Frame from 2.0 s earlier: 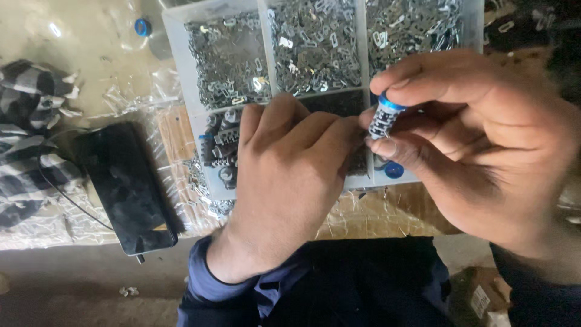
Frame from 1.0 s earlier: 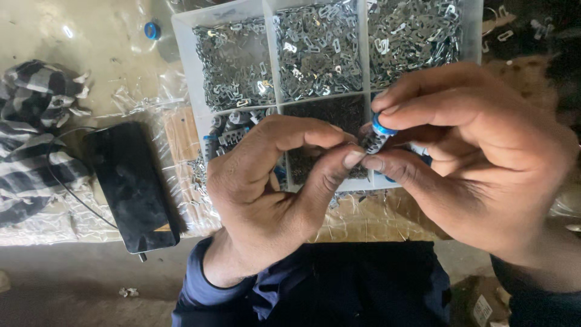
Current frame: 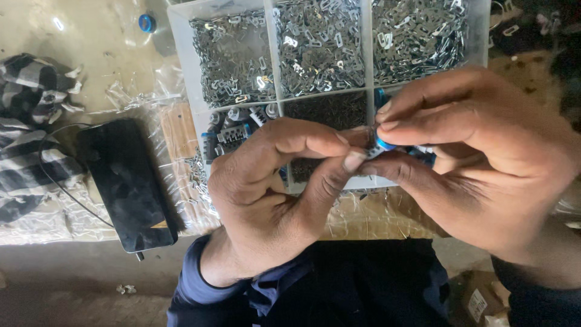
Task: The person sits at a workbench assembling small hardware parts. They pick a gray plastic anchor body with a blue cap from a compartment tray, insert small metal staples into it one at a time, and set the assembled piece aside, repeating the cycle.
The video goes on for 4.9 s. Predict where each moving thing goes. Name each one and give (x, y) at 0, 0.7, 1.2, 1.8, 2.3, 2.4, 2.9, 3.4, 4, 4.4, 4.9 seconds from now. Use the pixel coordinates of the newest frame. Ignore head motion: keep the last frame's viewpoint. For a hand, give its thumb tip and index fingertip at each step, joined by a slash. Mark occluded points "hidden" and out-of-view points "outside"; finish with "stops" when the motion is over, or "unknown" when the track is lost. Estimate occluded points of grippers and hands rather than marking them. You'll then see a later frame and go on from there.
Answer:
gray anchor body with blue cap: (380, 146) (383, 122) (388, 121) (381, 146) (393, 108) (394, 111) (398, 276) (413, 276) outside (560, 202) (365, 293)
black-headed keys on a ring: hidden hidden hidden hidden hidden hidden hidden hidden (522, 213) (505, 209) (505, 209)
left hand: (356, 156)/(340, 146) (338, 140)/(337, 124) (341, 131)/(347, 124) (351, 161)/(348, 153) (344, 144)/(352, 129) (350, 147)/(354, 132) (421, 260)/(435, 232) (558, 76)/(574, 60) (471, 240)/(497, 224) (361, 236)/(370, 229) (319, 247)/(320, 223)
right hand: (375, 162)/(389, 126) (389, 140)/(398, 94) (387, 138)/(399, 96) (384, 151)/(393, 126) (397, 126)/(403, 80) (397, 120)/(399, 81) (392, 292)/(403, 264) (403, 288)/(419, 269) (558, 235)/outside (534, 216)/outside (367, 312)/(370, 275)

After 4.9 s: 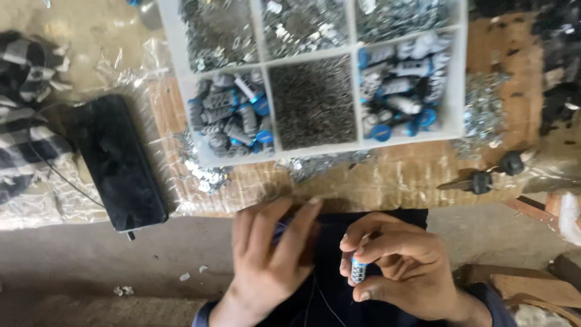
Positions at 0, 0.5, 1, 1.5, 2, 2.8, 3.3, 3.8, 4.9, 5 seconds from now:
gray anchor body with blue cap: (359, 269) (361, 242) (344, 269) (325, 258) (364, 253) (438, 262) (459, 279) (451, 269) (336, 260) (337, 264)
left hand: (313, 226)/(313, 200) (281, 232)/(275, 231) (343, 274)/(325, 248) (270, 224)/(244, 189) (285, 225)/(280, 223) (401, 226)/(416, 194) (424, 207)/(422, 160) (396, 220)/(409, 199) (323, 275)/(324, 258) (320, 279)/(324, 266)
right hand: (361, 288)/(363, 250) (356, 261)/(364, 222) (352, 280)/(346, 256) (326, 275)/(321, 243) (365, 269)/(370, 226) (433, 279)/(441, 245) (448, 301)/(471, 267) (439, 288)/(462, 257) (341, 276)/(336, 245) (341, 281)/(337, 248)

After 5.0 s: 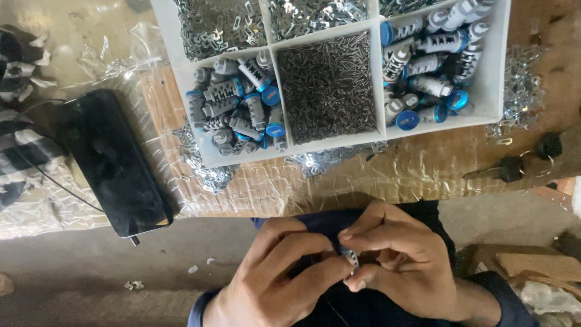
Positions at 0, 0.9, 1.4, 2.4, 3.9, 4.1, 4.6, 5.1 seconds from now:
gray anchor body with blue cap: (350, 258) (391, 237) (372, 277) (391, 248) (394, 244) (403, 246) (555, 226) (351, 236)
black-headed keys on a ring: (532, 162) (532, 162) (532, 162) (532, 162) (532, 162) (532, 162) (534, 156) (323, 258)
left hand: (334, 276)/(340, 263) (324, 224)/(328, 214) (371, 279)/(365, 267) (382, 271)/(403, 261) (392, 277)/(406, 269) (409, 261)/(415, 257) (484, 186)/(544, 145) (340, 254)/(323, 245)
right hand: (356, 275)/(350, 242) (386, 257)/(391, 216) (376, 283)/(370, 253) (394, 269)/(391, 232) (400, 261)/(402, 228) (404, 269)/(409, 238) (559, 236)/(556, 223) (363, 235)/(357, 220)

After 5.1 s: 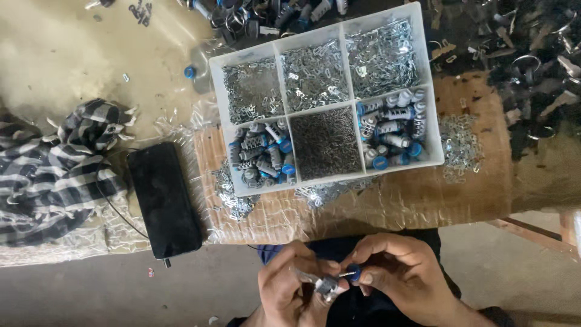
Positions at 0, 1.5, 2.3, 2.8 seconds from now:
gray anchor body with blue cap: hidden hidden (367, 138) (362, 152)
left hand: (341, 281)/(327, 272) (314, 147)/(312, 148) (342, 147)/(332, 134) (353, 150)/(342, 143)
right hand: (365, 272)/(359, 258) (397, 140)/(382, 125) (378, 144)/(371, 122) (366, 163)/(368, 136)

